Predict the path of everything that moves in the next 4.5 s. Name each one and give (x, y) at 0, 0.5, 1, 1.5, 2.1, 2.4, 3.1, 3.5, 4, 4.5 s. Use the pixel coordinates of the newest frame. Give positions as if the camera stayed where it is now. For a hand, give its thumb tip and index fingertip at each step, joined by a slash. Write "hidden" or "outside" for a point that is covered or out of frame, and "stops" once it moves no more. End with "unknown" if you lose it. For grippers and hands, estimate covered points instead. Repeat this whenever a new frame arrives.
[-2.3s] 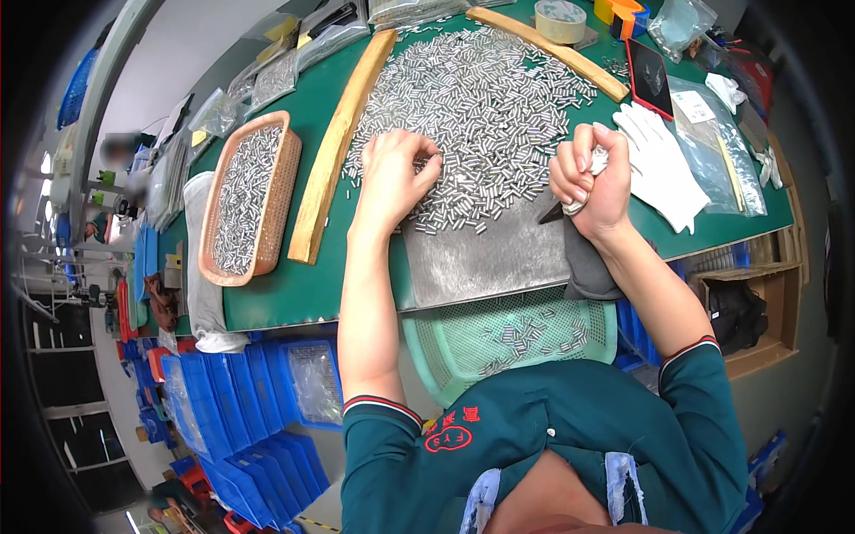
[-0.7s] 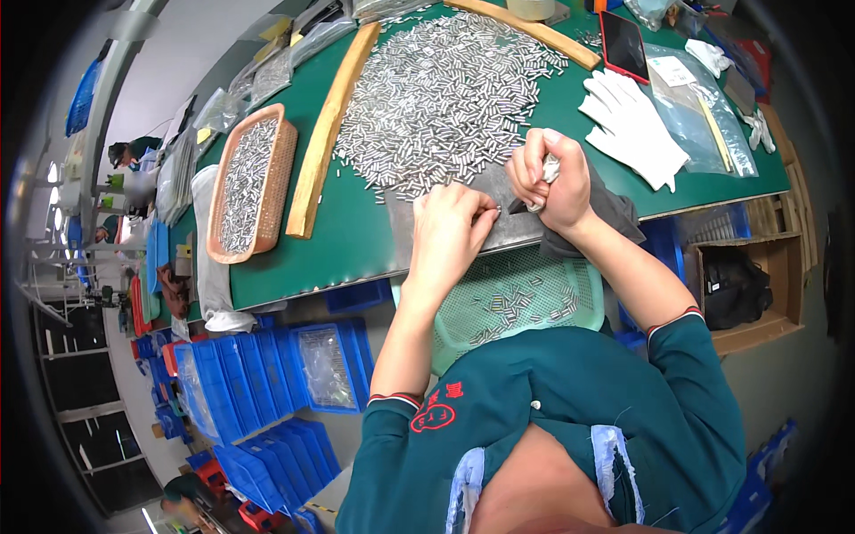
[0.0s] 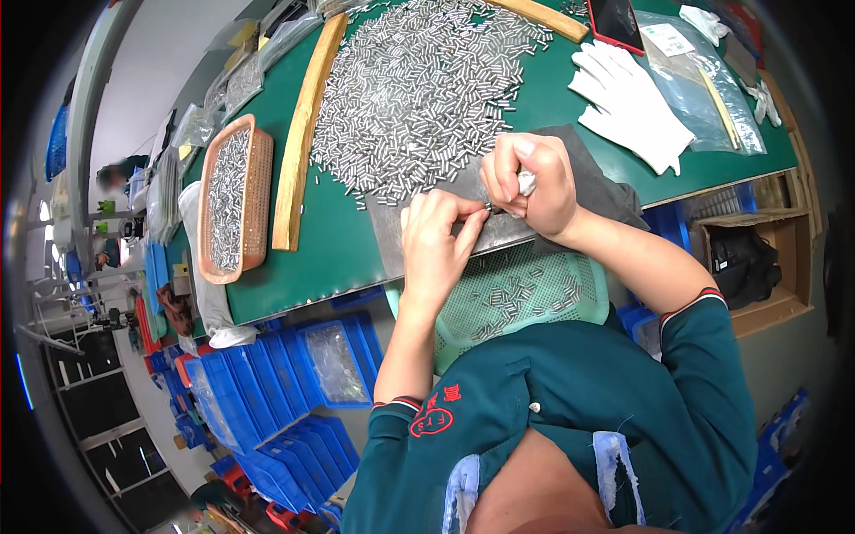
deburring blade with white cloth-wrapped handle: (517, 196) (524, 186) (531, 184) (524, 191) (515, 209) (526, 189) stops
small metal tube: (488, 207) (489, 209) (485, 211) (489, 210) (489, 212) (491, 209) (497, 210) (507, 231) hidden hidden
small metal tube: hidden hidden hidden hidden hidden hidden hidden hidden (476, 189) (489, 206)
left hand: (482, 215)/(474, 214) (483, 215)/(475, 214) (478, 213)/(485, 205) (482, 219)/(474, 213) (485, 219)/(476, 217) (486, 219)/(477, 218) (491, 219)/(482, 217) (496, 232)/(489, 227) (467, 193)/(460, 188) (485, 216)/(477, 213)
right hand: (525, 131)/(521, 181) (536, 124)/(524, 173) (542, 124)/(531, 172) (531, 128)/(523, 179) (515, 163)/(515, 212) (537, 124)/(532, 177) (548, 123)/(541, 176) (546, 123)/(535, 172) stops

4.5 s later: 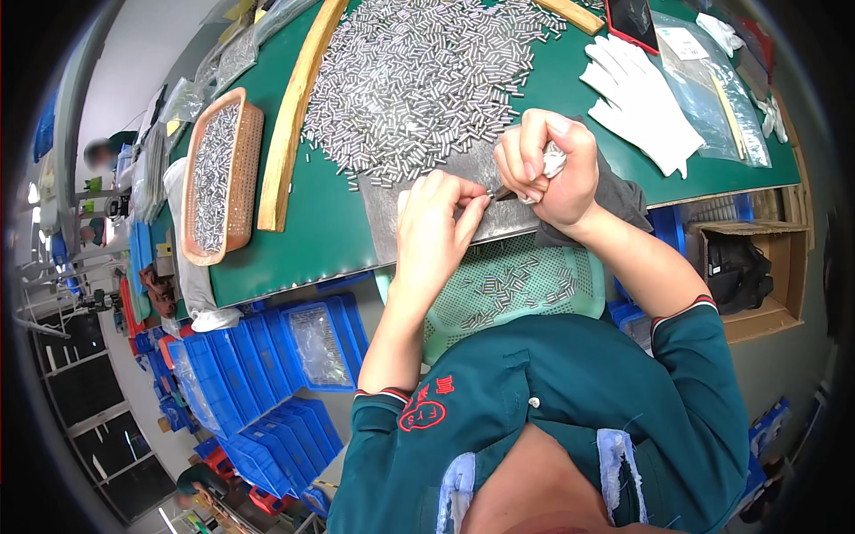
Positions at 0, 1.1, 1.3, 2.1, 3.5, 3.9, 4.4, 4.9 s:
small metal tube: (489, 194) (493, 192) (493, 193) (491, 199) (509, 238) hidden hidden hidden
left hand: (484, 203)/(476, 200) (485, 203)/(481, 198) (485, 203)/(483, 195) (484, 208)/(475, 202) (497, 239)/(488, 233) (432, 169)/(428, 157) (447, 167)/(443, 156) (451, 178)/(444, 169)

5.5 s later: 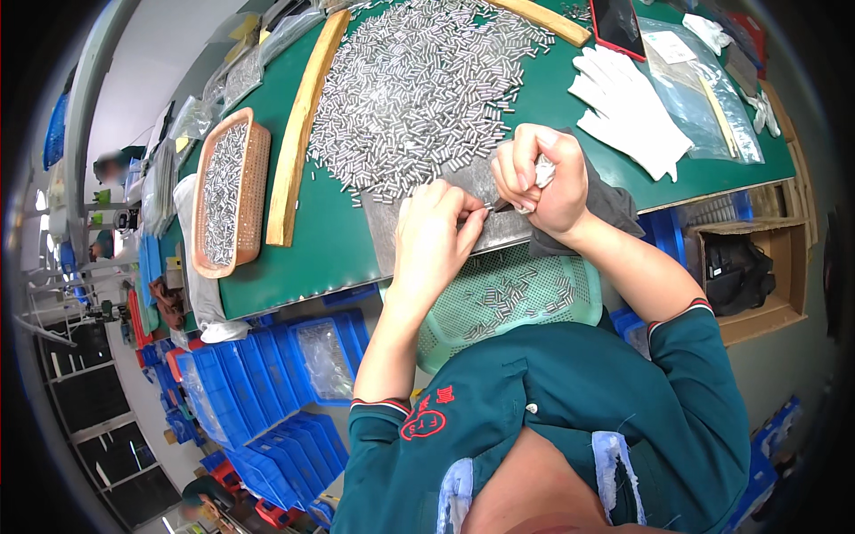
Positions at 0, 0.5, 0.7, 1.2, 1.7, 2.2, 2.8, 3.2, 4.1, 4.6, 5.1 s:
small metal tube: hidden hidden hidden hidden hidden hidden hidden hidden (452, 166) (491, 206) (492, 205)
left hand: (480, 216)/(473, 213) (482, 214)/(475, 211) (482, 214)/(473, 210) (482, 215)/(483, 206) (486, 220)/(471, 213) (484, 222)/(476, 222) (484, 224)/(475, 222) (484, 223)/(477, 219) (448, 171)/(449, 161) (483, 214)/(475, 210) (482, 215)/(476, 211)
right hand: (543, 130)/(533, 182) (544, 129)/(531, 178) (539, 141)/(527, 189) (549, 118)/(537, 164) (533, 126)/(524, 178) (534, 132)/(527, 184) (536, 133)/(530, 185) (538, 131)/(527, 182) (540, 124)/(530, 173) (544, 127)/(531, 176) (526, 147)/(516, 191)

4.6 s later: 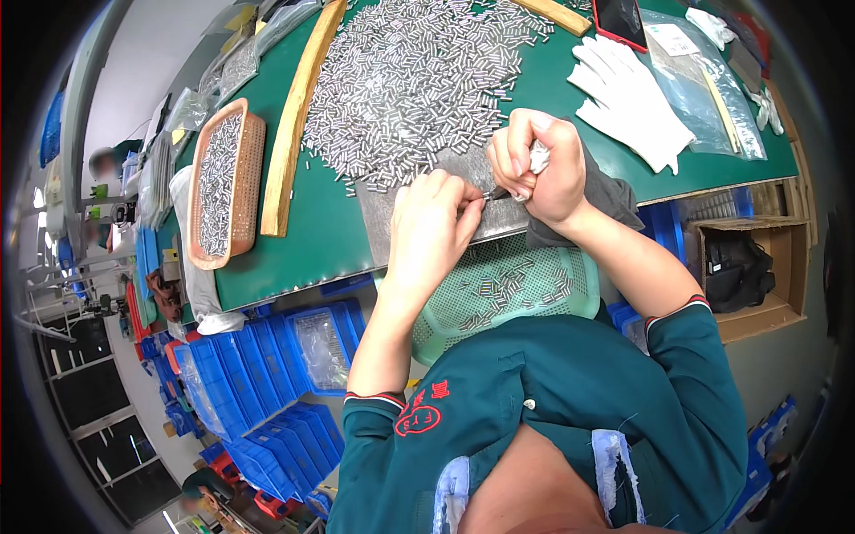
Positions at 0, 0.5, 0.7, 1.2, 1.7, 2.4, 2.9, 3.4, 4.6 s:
deburring blade with white cloth-wrapped handle: (524, 178) (509, 187) (523, 182) (519, 182) (527, 178) (519, 185) (521, 183) (517, 177) (523, 175)
small metal tube: (485, 196) (486, 195) (486, 195) (485, 196) (481, 200) (484, 199) (484, 198) (489, 214) hidden
left hand: (477, 204)/(469, 200) (476, 206)/(470, 201) (479, 205)/(471, 202) (477, 202)/(469, 197) (473, 203)/(475, 196) (476, 206)/(468, 201) (476, 205)/(469, 200) (481, 221)/(474, 218) (466, 177)/(457, 172)
right hand: (538, 116)/(525, 165) (519, 136)/(510, 181) (535, 117)/(525, 167) (529, 121)/(522, 172) (540, 112)/(531, 163) (527, 124)/(518, 176) (533, 118)/(526, 169) (531, 112)/(519, 161) (537, 109)/(525, 158)

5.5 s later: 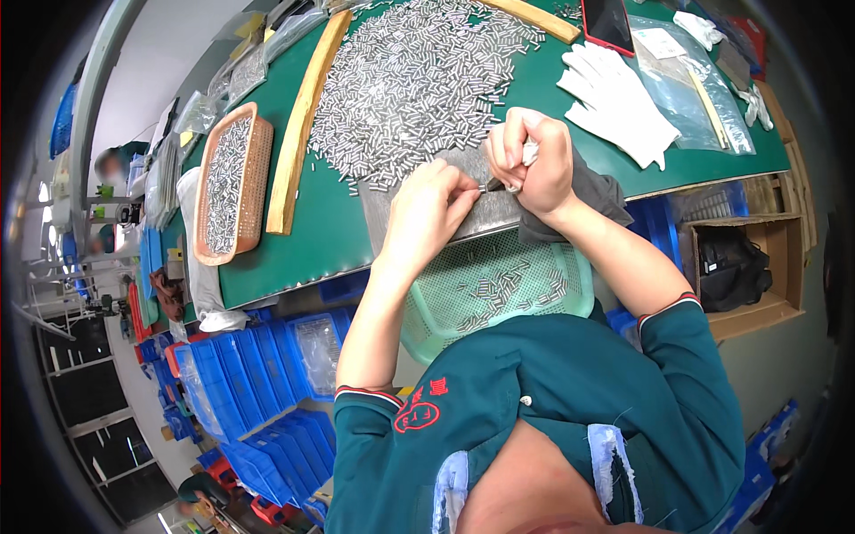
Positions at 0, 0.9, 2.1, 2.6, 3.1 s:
right hand: (529, 112)/(521, 158) (524, 124)/(515, 169) (523, 116)/(512, 162) (524, 119)/(517, 164) (519, 127)/(510, 171)

